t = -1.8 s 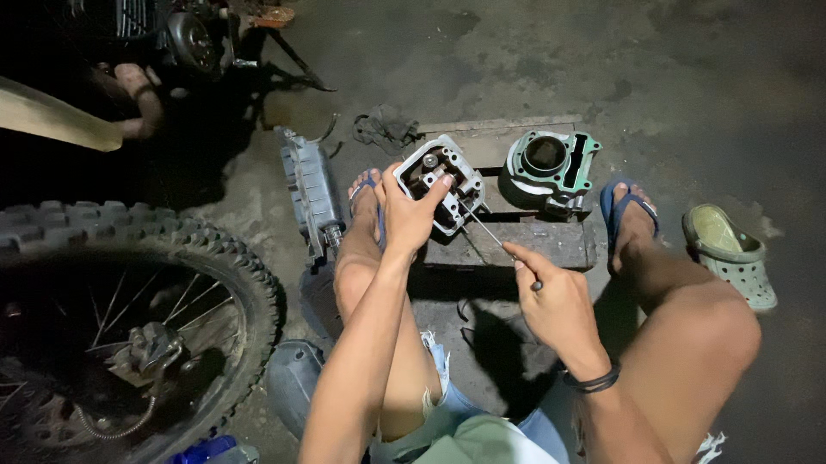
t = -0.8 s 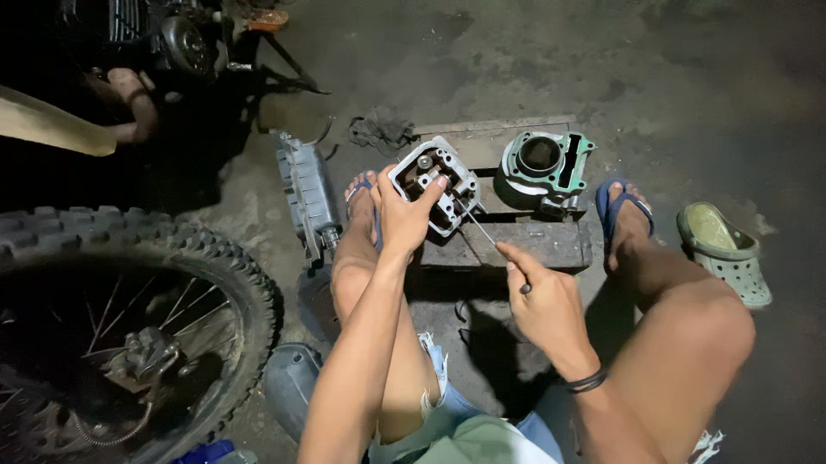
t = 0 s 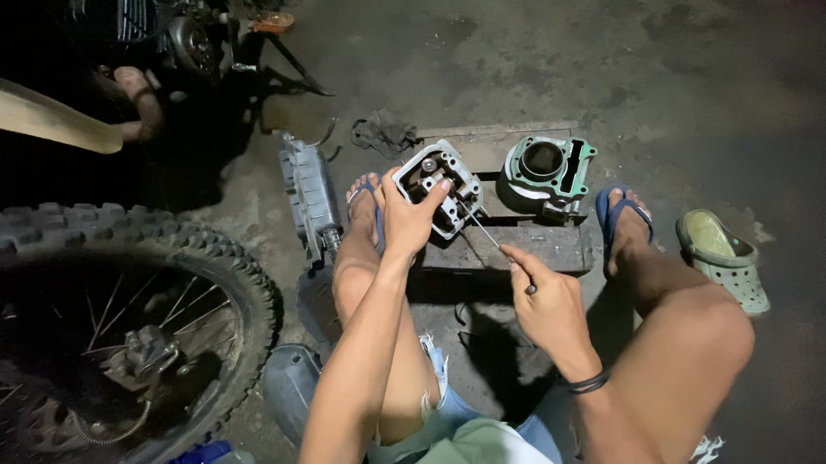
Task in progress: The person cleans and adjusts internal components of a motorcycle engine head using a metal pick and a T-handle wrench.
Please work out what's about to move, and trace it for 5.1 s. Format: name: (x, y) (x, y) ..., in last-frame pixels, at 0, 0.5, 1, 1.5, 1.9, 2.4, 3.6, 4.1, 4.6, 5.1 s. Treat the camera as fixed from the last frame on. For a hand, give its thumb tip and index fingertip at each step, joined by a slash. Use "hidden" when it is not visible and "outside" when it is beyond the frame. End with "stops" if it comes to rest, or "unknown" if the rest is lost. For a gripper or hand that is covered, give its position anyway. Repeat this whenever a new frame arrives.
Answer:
metal T-handle wrench: (498, 246) (500, 246) (498, 248) (492, 250) (493, 251) (488, 260) stops
left hand: (450, 187)/(405, 172) (449, 186)/(403, 171) (447, 185)/(403, 169) (445, 187)/(403, 169) (444, 189)/(401, 171) (435, 193)/(398, 173) (439, 206)/(406, 178) (432, 201)/(400, 175) stops
right hand: (521, 273)/(502, 251) (523, 271)/(504, 249) (520, 272)/(503, 252) (517, 272)/(500, 253) (515, 273)/(498, 252) (512, 281)/(494, 261) stops

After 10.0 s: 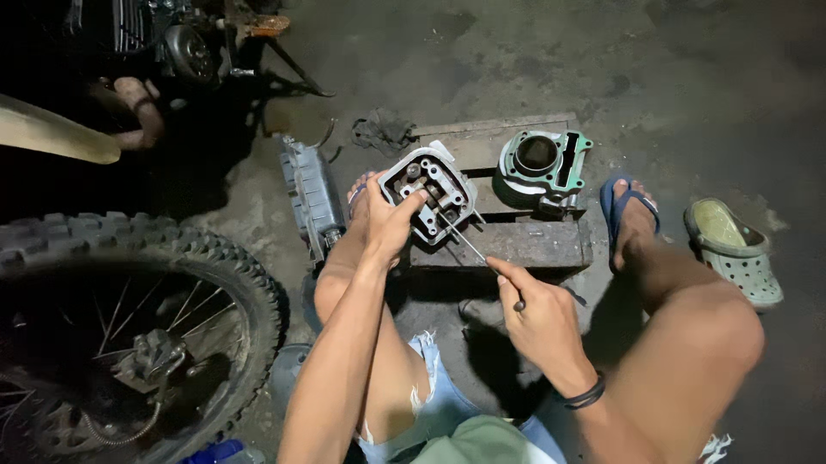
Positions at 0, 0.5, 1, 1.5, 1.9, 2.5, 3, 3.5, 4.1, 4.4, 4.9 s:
metal T-handle wrench: (483, 258) (482, 259) (481, 259) (486, 255) (486, 251) (498, 248) (493, 240) (492, 233) (495, 229) (498, 240) (497, 240)
left hand: (427, 195)/(397, 176) (424, 194)/(394, 175) (428, 196)/(395, 175) (430, 195)/(398, 176) (433, 191)/(395, 172) (434, 181)/(398, 167) (424, 175)/(397, 171) (423, 174)/(394, 170) (433, 182)/(400, 171) (430, 178)/(397, 168) (425, 180)/(395, 173)
right hand: (508, 284)/(488, 263) (506, 284)/(486, 263) (505, 284)/(485, 265) (510, 281)/(490, 262) (509, 278)/(493, 259) (520, 276)/(505, 255) (514, 266)/(500, 244) (509, 257)/(497, 237) (521, 256)/(505, 239) (520, 259)/(503, 247) (519, 266)/(504, 244)

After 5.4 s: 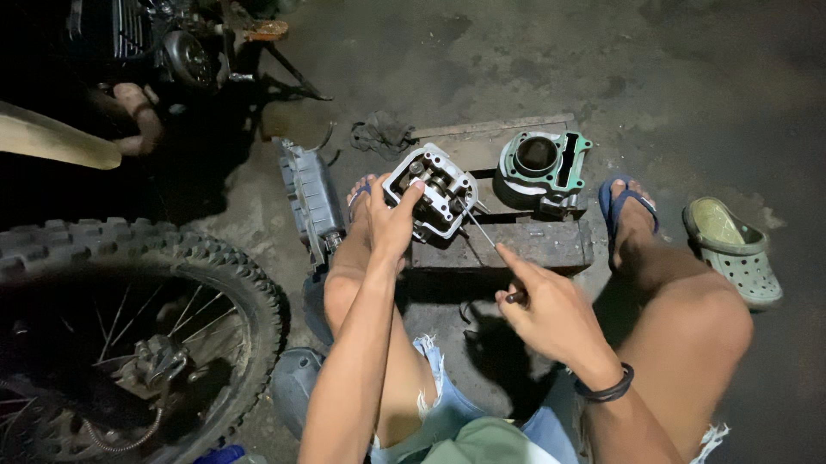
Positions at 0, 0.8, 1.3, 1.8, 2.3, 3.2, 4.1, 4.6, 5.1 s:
right hand: (503, 299)/(498, 249) (493, 281)/(486, 256) (487, 276)/(482, 253) (492, 277)/(486, 251) (496, 277)/(488, 253) (493, 278)/(488, 251) (498, 278)/(491, 251) (498, 278)/(490, 249) (495, 276)/(487, 245)

